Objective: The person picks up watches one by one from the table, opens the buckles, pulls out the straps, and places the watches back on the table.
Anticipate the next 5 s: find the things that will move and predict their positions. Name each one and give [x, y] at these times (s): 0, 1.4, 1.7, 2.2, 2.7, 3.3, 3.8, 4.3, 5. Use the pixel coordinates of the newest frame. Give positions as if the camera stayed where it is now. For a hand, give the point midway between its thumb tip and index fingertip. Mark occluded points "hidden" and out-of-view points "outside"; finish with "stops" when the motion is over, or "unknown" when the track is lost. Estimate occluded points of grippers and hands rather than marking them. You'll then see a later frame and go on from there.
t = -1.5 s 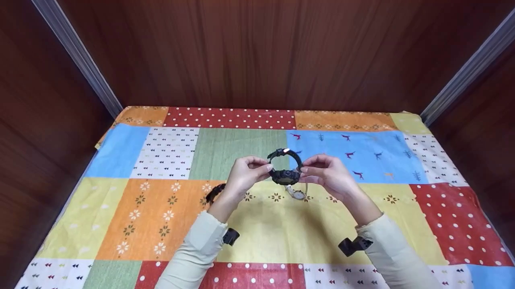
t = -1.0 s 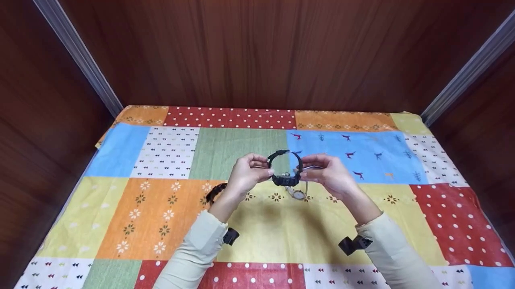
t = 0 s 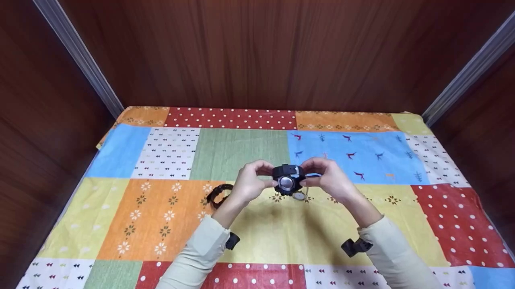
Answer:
right hand: [303, 175] [293, 175] [292, 175] [295, 175] [299, 174] [298, 175] [294, 174] [289, 174] [288, 173]

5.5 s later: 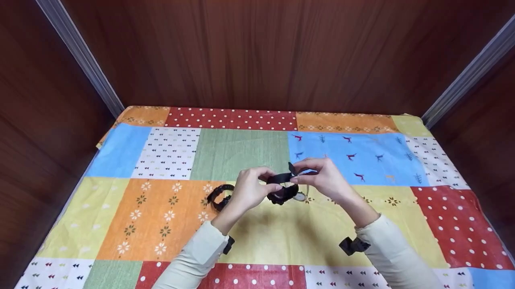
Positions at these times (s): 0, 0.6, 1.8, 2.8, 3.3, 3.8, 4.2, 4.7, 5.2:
left hand: [284, 179] [284, 179] [285, 178] [294, 175] [292, 175] stops

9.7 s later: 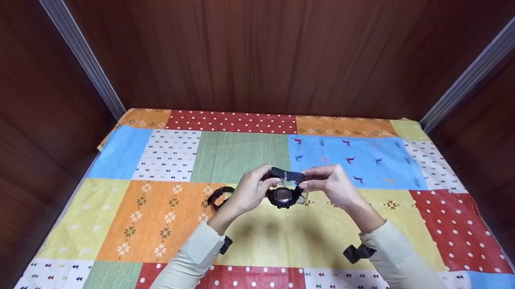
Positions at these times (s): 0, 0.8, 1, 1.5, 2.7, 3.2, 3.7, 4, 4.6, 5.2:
black digital wristwatch: [283, 193] [285, 194] [285, 194] [287, 195] [287, 186] [285, 188] [284, 190] [288, 187] [284, 192] [272, 191]
left hand: [284, 175] [282, 175] [283, 175] [285, 179] [281, 174] [278, 174] [278, 174] [271, 168] [272, 165] [265, 168]
right hand: [302, 178] [307, 177] [307, 178] [308, 180] [305, 176] [304, 176] [305, 175] [314, 169] [308, 173] [293, 173]

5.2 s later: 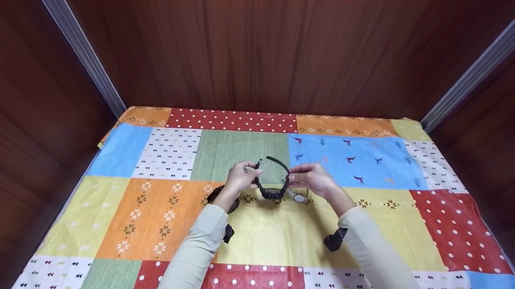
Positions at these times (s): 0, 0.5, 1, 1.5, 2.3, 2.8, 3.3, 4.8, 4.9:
black digital wristwatch: [272, 190] [269, 195] [266, 191] [267, 187] [267, 180] stops
left hand: [265, 167] [262, 174] [260, 170] [260, 177] [248, 169] [230, 175] [218, 188] [219, 198] [220, 198]
right hand: [293, 172] [286, 177] [285, 176] [287, 176] [295, 170] [284, 170] [261, 177] [247, 196] [248, 196]

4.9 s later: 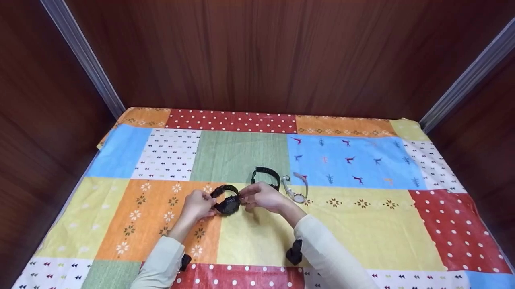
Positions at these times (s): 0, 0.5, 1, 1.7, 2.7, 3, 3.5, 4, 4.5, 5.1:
black sports wristwatch: [227, 203] [233, 197] [248, 190] [272, 186] [286, 185] stops
left hand: [219, 199] [224, 191] [239, 183] [263, 178] [277, 176] [276, 174] [277, 173] [279, 177] stops
right hand: [247, 196] [254, 190] [270, 182] [295, 177] [308, 178] [306, 177] [305, 175] [304, 179] [302, 175] [299, 174]

